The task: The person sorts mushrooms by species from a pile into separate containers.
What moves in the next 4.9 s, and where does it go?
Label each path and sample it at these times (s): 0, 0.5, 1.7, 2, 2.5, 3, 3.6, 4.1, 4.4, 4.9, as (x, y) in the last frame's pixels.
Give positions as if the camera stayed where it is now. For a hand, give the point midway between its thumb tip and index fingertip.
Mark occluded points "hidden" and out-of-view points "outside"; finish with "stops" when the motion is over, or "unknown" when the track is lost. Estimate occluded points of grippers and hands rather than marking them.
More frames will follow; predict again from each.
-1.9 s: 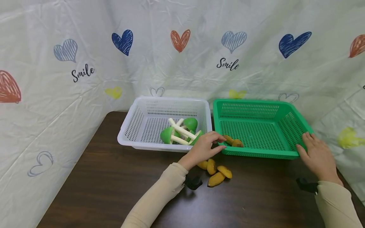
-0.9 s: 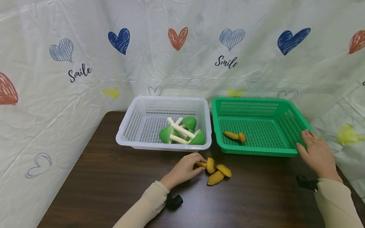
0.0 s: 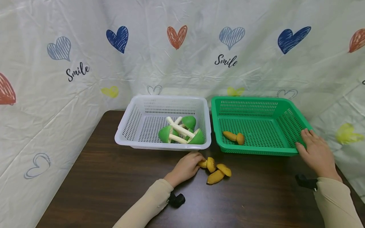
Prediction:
yellow toy mushroom with slim stem: (207, 164) (208, 165) (209, 162) (209, 161) (214, 162) (219, 161) (223, 157) (226, 156) (227, 155) (229, 140)
left hand: (207, 163) (208, 164) (210, 163) (210, 164) (214, 165) (219, 165) (223, 161) (225, 160) (227, 158) (230, 144)

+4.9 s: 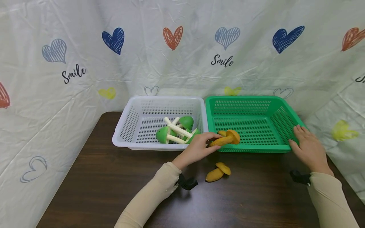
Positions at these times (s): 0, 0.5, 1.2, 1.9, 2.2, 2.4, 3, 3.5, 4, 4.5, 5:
left hand: (227, 143) (228, 136) (230, 137) (230, 143) (231, 154) (228, 158) (224, 162) (223, 167) (220, 170) (219, 171) (221, 174)

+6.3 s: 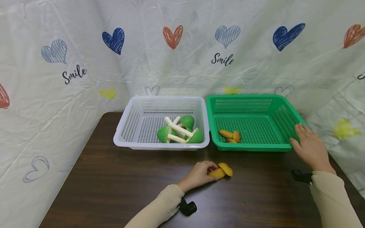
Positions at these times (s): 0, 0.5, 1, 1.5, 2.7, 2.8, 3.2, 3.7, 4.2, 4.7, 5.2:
yellow toy mushroom with thick stem: (220, 172) (221, 174) (221, 175) (222, 171) (225, 168) (226, 167) (227, 166) (228, 159) (228, 151) (228, 146) (231, 140)
left hand: (223, 175) (223, 174) (223, 176) (224, 173) (227, 169) (228, 168) (228, 166) (229, 159) (230, 152) (230, 147) (234, 142)

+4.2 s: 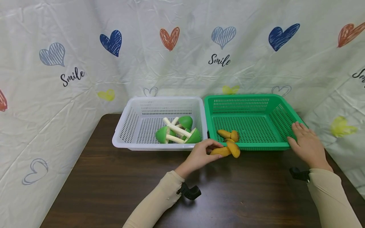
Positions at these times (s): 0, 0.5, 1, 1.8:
yellow toy mushroom with thick stem: (226, 151) (226, 145) (229, 139) (229, 137)
left hand: (228, 152) (228, 147) (232, 141) (233, 138)

